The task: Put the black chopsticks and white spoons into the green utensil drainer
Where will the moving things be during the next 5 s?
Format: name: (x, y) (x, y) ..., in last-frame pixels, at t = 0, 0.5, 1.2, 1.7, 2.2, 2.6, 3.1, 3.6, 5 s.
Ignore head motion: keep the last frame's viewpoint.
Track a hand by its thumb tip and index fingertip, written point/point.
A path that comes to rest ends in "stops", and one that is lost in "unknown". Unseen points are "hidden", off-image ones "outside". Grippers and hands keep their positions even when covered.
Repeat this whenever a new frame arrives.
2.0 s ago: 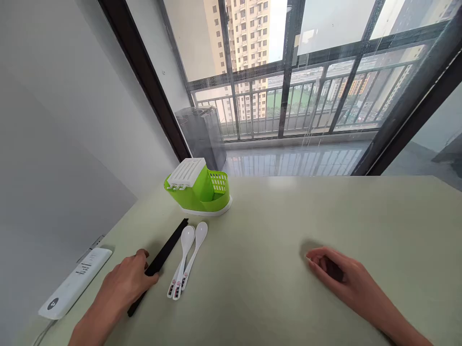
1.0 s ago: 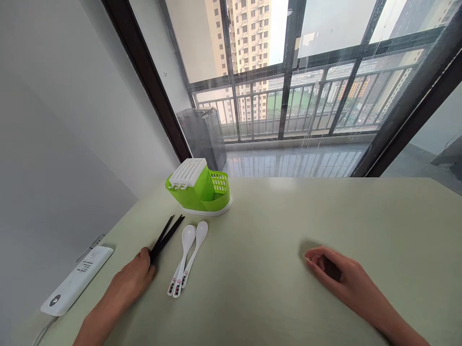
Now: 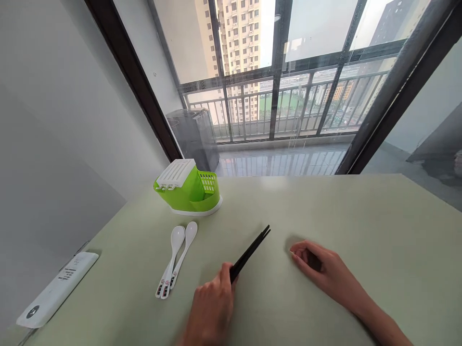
pair of black chopsticks: (239, 266) (247, 273) (242, 276) stops
pair of black chopsticks: (240, 266) (248, 274) (245, 281) stops
pair of black chopsticks: (240, 267) (250, 276) (250, 289) stops
white spoon: (173, 257) (173, 257) (173, 257) (173, 257) (175, 251) (179, 250) (190, 248) (221, 243) (302, 282)
two white spoons: (181, 258) (181, 258) (181, 258) (181, 258) (186, 247) (187, 245) (196, 245) (226, 241) (317, 292)
left hand: (230, 278)/(231, 274) (229, 293)/(239, 273) (213, 271)/(209, 256) (182, 260)/(161, 251) (183, 253)/(171, 250) (185, 253)/(175, 249) (191, 253)/(186, 250) (221, 253)/(221, 247) (301, 304)/(300, 285)
right hand: (293, 254)/(294, 260) (293, 254)/(293, 260) (293, 255)/(293, 261) (294, 255)/(293, 261) (294, 255)/(294, 261) (294, 256)/(294, 260) (294, 255)/(294, 261) (299, 248)/(296, 253) (332, 224)/(322, 227)

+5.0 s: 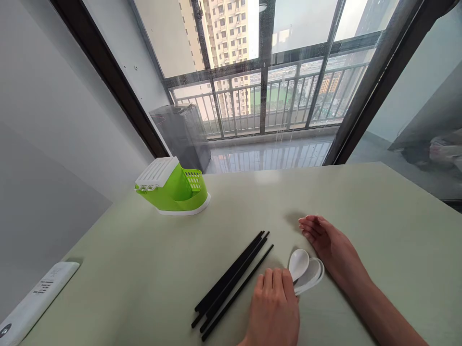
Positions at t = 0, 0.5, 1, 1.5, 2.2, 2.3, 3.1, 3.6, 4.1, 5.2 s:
green utensil drainer: (174, 189) (174, 189) (177, 190) (227, 186) (278, 194) (278, 194) (278, 194) (277, 193) (281, 196) (272, 191)
white spoon: (289, 275) (275, 276) stops
two white spoons: (303, 284) (291, 293) stops
left hand: (290, 295)/(288, 277) (278, 294)/(266, 260) (163, 176)/(158, 168) (234, 179)/(229, 174) (256, 203)/(261, 197) (237, 210)/(238, 217) (232, 236)/(221, 247) (232, 238)/(222, 249) (232, 239)/(222, 250) (231, 236)/(218, 248)
right hand: (316, 216)/(308, 219) (319, 218)/(315, 218) (320, 219)/(316, 218) (321, 219)/(318, 219) (326, 219)/(324, 220) (326, 218)/(324, 220) (316, 224)/(323, 213) (308, 226)/(301, 210) (314, 227)/(307, 215) (274, 264)/(267, 260)

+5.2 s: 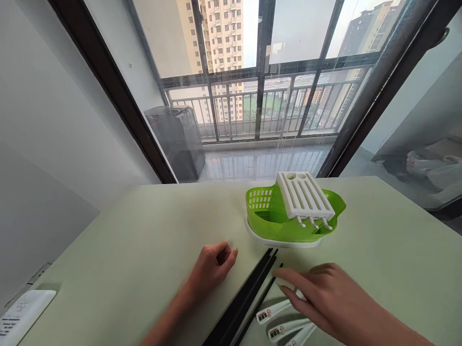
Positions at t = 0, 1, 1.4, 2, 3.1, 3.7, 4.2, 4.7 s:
pair of black chopsticks: (240, 299) (236, 307) (235, 302) (241, 285) (243, 254) (242, 256) (240, 224) (283, 171)
left hand: (236, 251)/(223, 265) (234, 248)/(222, 263) (234, 248)/(221, 263) (233, 255)/(229, 271) (246, 266)/(253, 271) (248, 268)/(253, 270) (215, 239)/(233, 238) (207, 232)/(226, 238)
right hand: (288, 287)/(281, 281) (259, 271)/(263, 278) (256, 272)/(261, 280) (280, 274)/(277, 290) (241, 239)/(247, 255) (238, 241)/(244, 255) (247, 211)/(256, 223) (293, 143)/(308, 154)

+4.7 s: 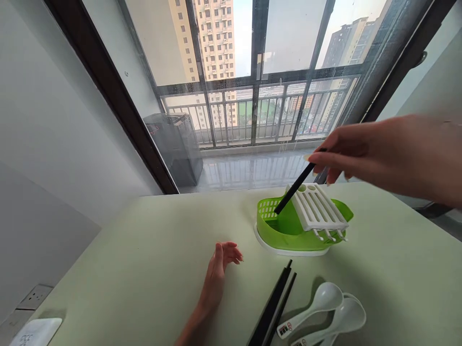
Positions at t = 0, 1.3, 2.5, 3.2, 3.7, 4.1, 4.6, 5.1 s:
pair of black chopsticks: (297, 183) (283, 196) stops
pair of black chopsticks: (269, 308) (269, 308) (265, 317) (250, 304) (273, 276) (273, 282) (268, 271) (263, 264)
left hand: (219, 243)/(237, 248) (228, 245)/(243, 256) (231, 246)/(247, 258) (242, 251)/(248, 261) (259, 274)/(264, 277) (271, 294)/(273, 290) (269, 290)/(272, 281) (267, 286)/(269, 286)
right hand: (309, 158)/(320, 166) (288, 233)/(287, 239) (288, 277)/(289, 285) (286, 277)/(286, 284) unknown

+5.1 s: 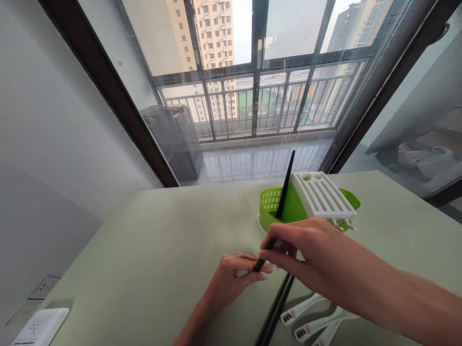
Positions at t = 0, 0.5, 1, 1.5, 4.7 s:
pair of black chopsticks: (265, 254) (262, 251) (276, 217) (295, 172) (285, 184)
pair of black chopsticks: (276, 307) (276, 307) (276, 307) (276, 307) (274, 264)
left hand: (268, 275)/(271, 275) (269, 276)/(272, 271) (224, 239)/(238, 232) (221, 233)/(235, 236) (269, 276)/(272, 276)
right hand: (265, 249)/(272, 261) (265, 236)/(267, 247) unknown

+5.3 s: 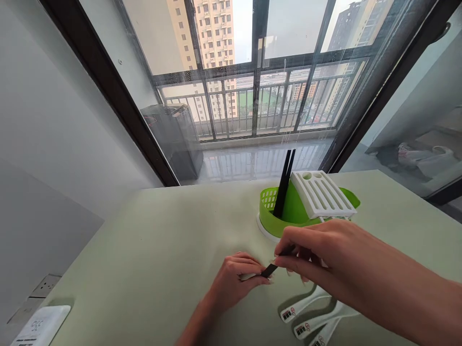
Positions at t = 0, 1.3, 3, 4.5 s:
pair of black chopsticks: (274, 265) (296, 172) (286, 184) (286, 184)
white spoon: (314, 296) (314, 296) (314, 296) (317, 188)
left hand: (274, 284)/(276, 281) (221, 233)/(238, 237) (229, 235)/(240, 245) (230, 236)/(242, 245)
right hand: (278, 256)/(285, 271) (304, 151)/(314, 159) (346, 267)/(330, 269) (346, 201)/(332, 184)

